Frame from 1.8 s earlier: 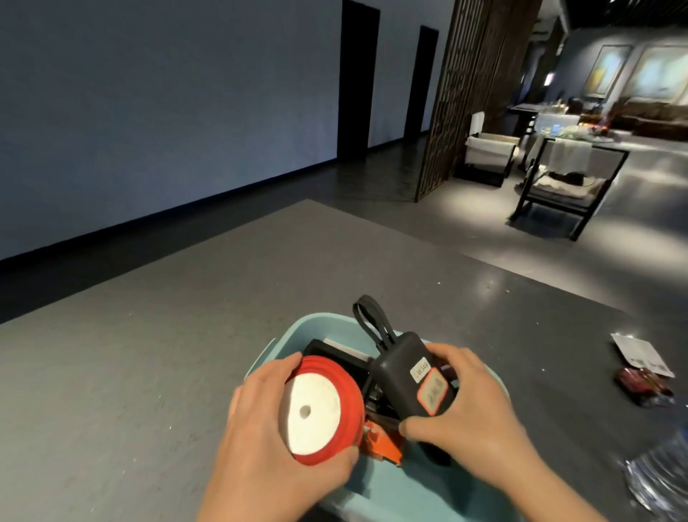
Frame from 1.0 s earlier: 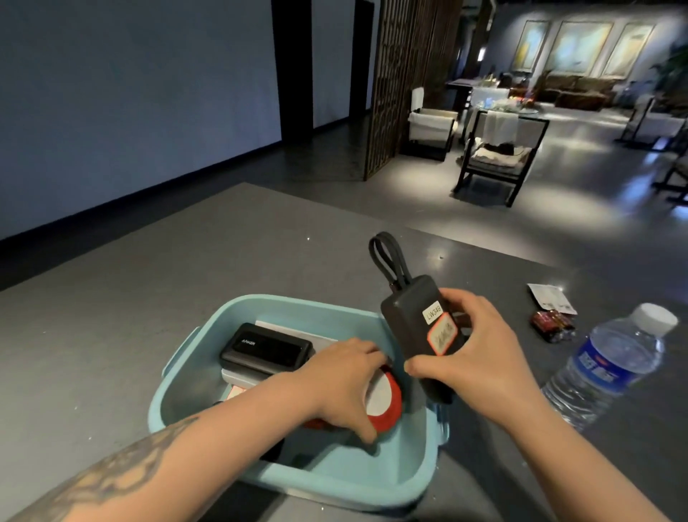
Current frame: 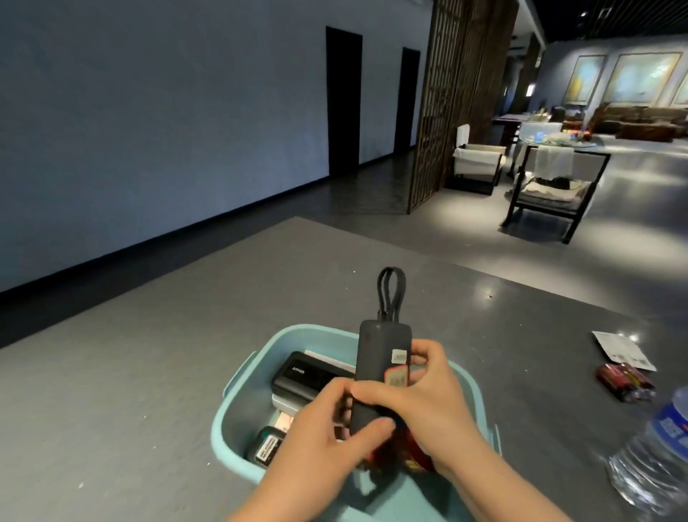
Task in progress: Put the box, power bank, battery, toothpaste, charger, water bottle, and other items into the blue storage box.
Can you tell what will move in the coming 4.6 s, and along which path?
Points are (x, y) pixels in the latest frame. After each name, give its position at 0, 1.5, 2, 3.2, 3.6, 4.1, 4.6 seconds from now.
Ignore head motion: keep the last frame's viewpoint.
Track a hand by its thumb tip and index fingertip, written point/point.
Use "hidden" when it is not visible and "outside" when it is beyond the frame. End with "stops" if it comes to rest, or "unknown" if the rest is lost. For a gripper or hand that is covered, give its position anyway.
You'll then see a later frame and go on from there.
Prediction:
black power bank with looped cables and orange sticker: (383, 371) (316, 367) stops
pack of red batteries: (626, 382) (626, 382) (626, 382) (637, 376) (581, 367) (587, 397) (629, 476)
small white card packet: (623, 350) (623, 350) (623, 350) (623, 350) (618, 343) outside outside
left hand: (398, 431)/(384, 397) (289, 380)/(289, 357) (603, 452)/(600, 414) (656, 397)/(622, 367) (599, 384)/(564, 344) (611, 410)/(577, 385) (685, 519)/(618, 447)
right hand: (353, 395)/(393, 348) (308, 393)/(321, 343) (612, 479)/(600, 432) (679, 399)/(674, 377) (601, 344)/(610, 330) (685, 461)/outside outside

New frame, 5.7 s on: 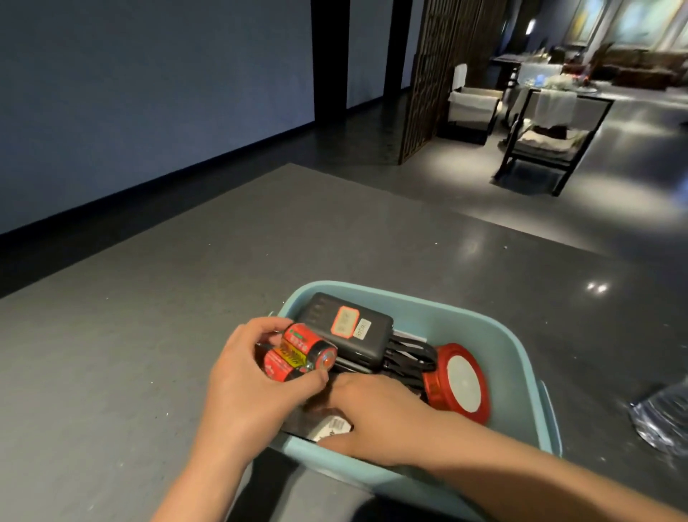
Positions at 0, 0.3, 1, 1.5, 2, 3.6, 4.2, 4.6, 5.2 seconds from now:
pack of red batteries: (298, 354) (326, 369) (412, 428) (386, 442) (389, 444) (408, 458) stops
small white card packet: (328, 428) (345, 422) stops
clear water bottle with blue label: (667, 418) (667, 418) (667, 418) (667, 418) (667, 418) (463, 321) (391, 417) (552, 374) (552, 374)
blue storage box: (409, 393) (409, 393) (409, 393) (409, 393) (409, 393) (409, 393) (409, 393) (409, 393) (444, 397)
left hand: (332, 382)/(304, 329) (355, 408)/(338, 342) (341, 382)/(341, 364) (359, 384)/(361, 378) (391, 389)/(400, 388) (444, 395)/(401, 333) (375, 439)/(392, 386) (294, 353)/(290, 320) (351, 369)/(333, 322)
right hand: (316, 437)/(318, 407) (374, 407)/(360, 384) (398, 431)/(413, 402) (377, 438)/(394, 412) (410, 429)/(408, 409) (654, 251)/(657, 238) (483, 443)/(477, 428) (494, 428)/(474, 385) (556, 394)/(566, 344)

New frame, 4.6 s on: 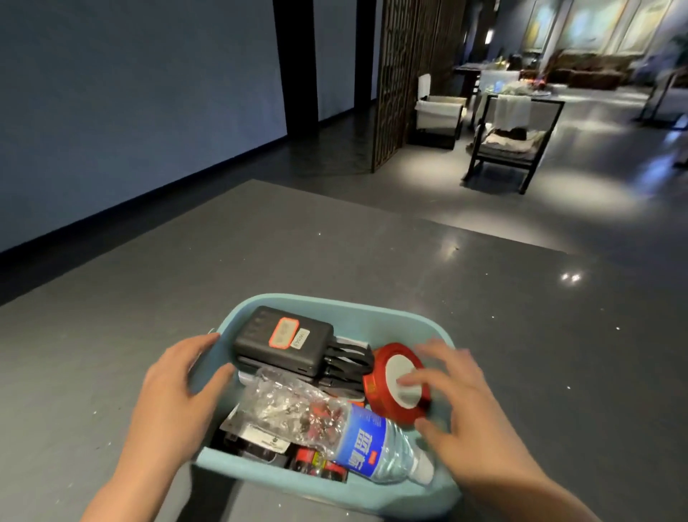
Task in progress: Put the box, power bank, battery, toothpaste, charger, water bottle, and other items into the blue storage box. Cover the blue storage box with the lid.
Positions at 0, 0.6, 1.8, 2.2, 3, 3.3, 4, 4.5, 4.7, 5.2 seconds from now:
white lid with blue handle: hidden hidden outside outside outside outside (573, 337) (567, 331) stops
blue storage box: (328, 404) (384, 399) (457, 345) stops
left hand: (228, 370)/(223, 337) (287, 380)/(268, 335) outside outside outside outside (521, 364)/(503, 320) (619, 364)/(625, 332) (626, 366)/(633, 335) (626, 366)/(631, 335)
right hand: (422, 425)/(398, 385) (482, 386)/(489, 337) outside outside outside outside (522, 317)/(510, 302) (645, 376)/(684, 357) (644, 380)/(651, 394) (659, 377)/(664, 378)

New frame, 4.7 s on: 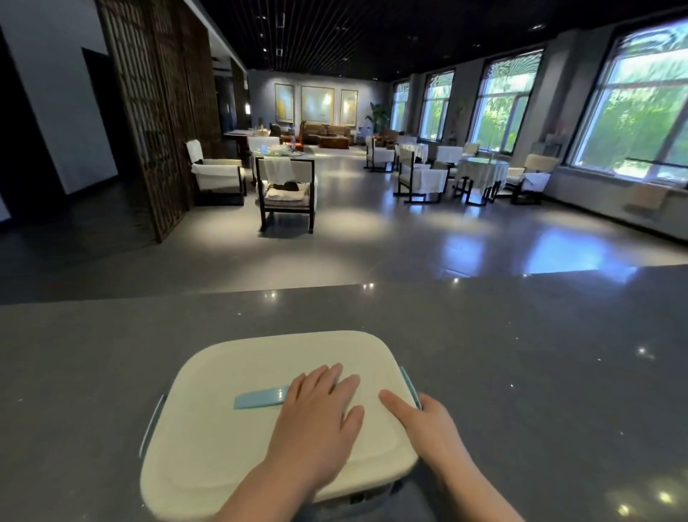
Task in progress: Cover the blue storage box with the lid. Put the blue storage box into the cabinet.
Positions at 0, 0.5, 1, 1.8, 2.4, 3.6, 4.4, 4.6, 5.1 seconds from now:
white lid with blue handle: (282, 411) (282, 411) (282, 411) (282, 411) (282, 411) outside hidden outside outside
blue storage box: (339, 504) (339, 504) (339, 504) (339, 504) (339, 504) outside outside outside outside
left hand: (360, 396)/(361, 362) (360, 396)/(360, 362) (230, 418)/(225, 384) (181, 439)/(183, 412) (204, 417)/(188, 396) (474, 458)/(447, 423) outside outside outside
right hand: (381, 394)/(393, 399) (385, 390)/(390, 386) (277, 441)/(280, 415) (192, 448)/(187, 405) (305, 393)/(307, 379) outside unknown

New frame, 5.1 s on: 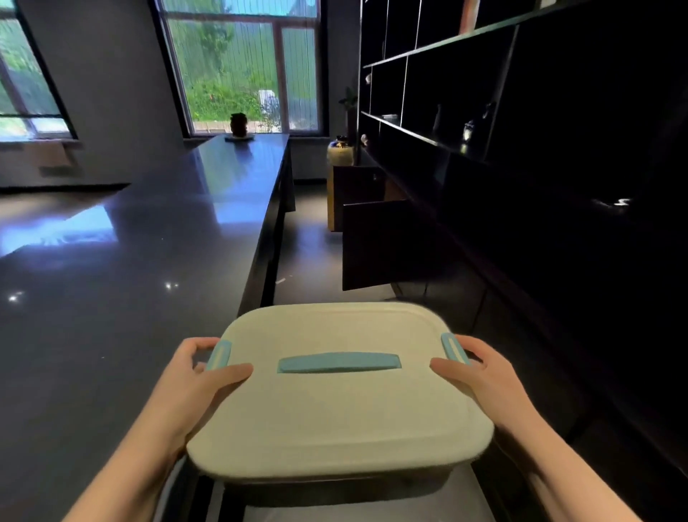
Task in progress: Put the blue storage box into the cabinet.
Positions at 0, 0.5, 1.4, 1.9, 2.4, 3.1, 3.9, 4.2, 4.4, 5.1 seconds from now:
white lid with blue handle: (340, 380) (353, 241) (328, 186) (329, 170) (321, 160) (336, 163) (359, 181) (368, 198) (374, 209) (386, 231)
blue storage box: (344, 490) (357, 310) (329, 227) (332, 204) (319, 187) (327, 183) (347, 194) (356, 209) (363, 220) (375, 241)
left hand: (252, 365)/(228, 341) (307, 249)/(286, 238) (304, 197)/(294, 192) (310, 179)/(300, 177) (306, 163)/(301, 160) (325, 166)/(321, 162) (354, 185)/(356, 184) (362, 203)/(365, 200) (369, 211)/(373, 210) (382, 229)/(385, 227)
right hand: (431, 361)/(441, 336) (401, 243)/(406, 233) (357, 194)/(359, 188) (354, 177)/(355, 174) (344, 168)/(347, 166) (354, 172)/(360, 170) (361, 188)/(372, 189) (368, 203)/(381, 209) (375, 216)/(386, 219) (387, 238)/(395, 241)

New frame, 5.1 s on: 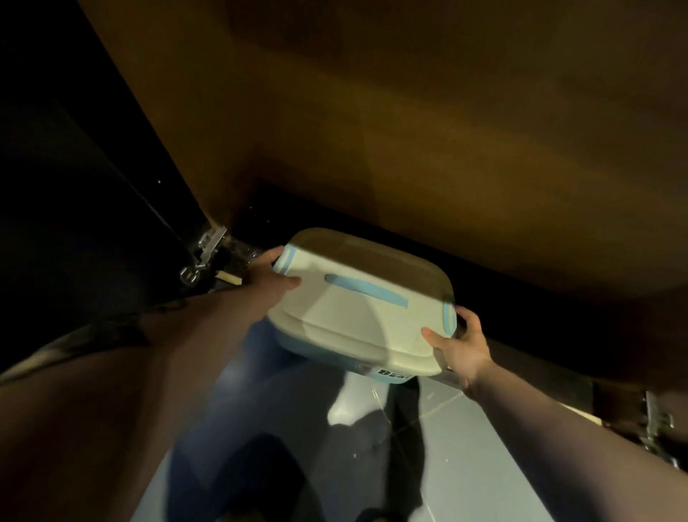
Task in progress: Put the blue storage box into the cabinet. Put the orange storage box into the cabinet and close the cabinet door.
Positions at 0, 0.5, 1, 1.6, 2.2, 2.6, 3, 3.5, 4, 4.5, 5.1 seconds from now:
white lid with blue handle: (363, 298) (362, 272) (364, 254) (368, 250) (368, 250) hidden hidden hidden hidden hidden hidden
blue storage box: (349, 364) (354, 337) (350, 313) (359, 295) hidden hidden hidden hidden hidden hidden hidden
left hand: (299, 283)/(285, 252) (335, 313)/(342, 282) (325, 286)/(315, 250) (312, 325)/(325, 303) unknown
right hand: (426, 336)/(451, 313) (373, 330)/(375, 293) (374, 308)/(381, 281) (416, 378)/(415, 331) unknown

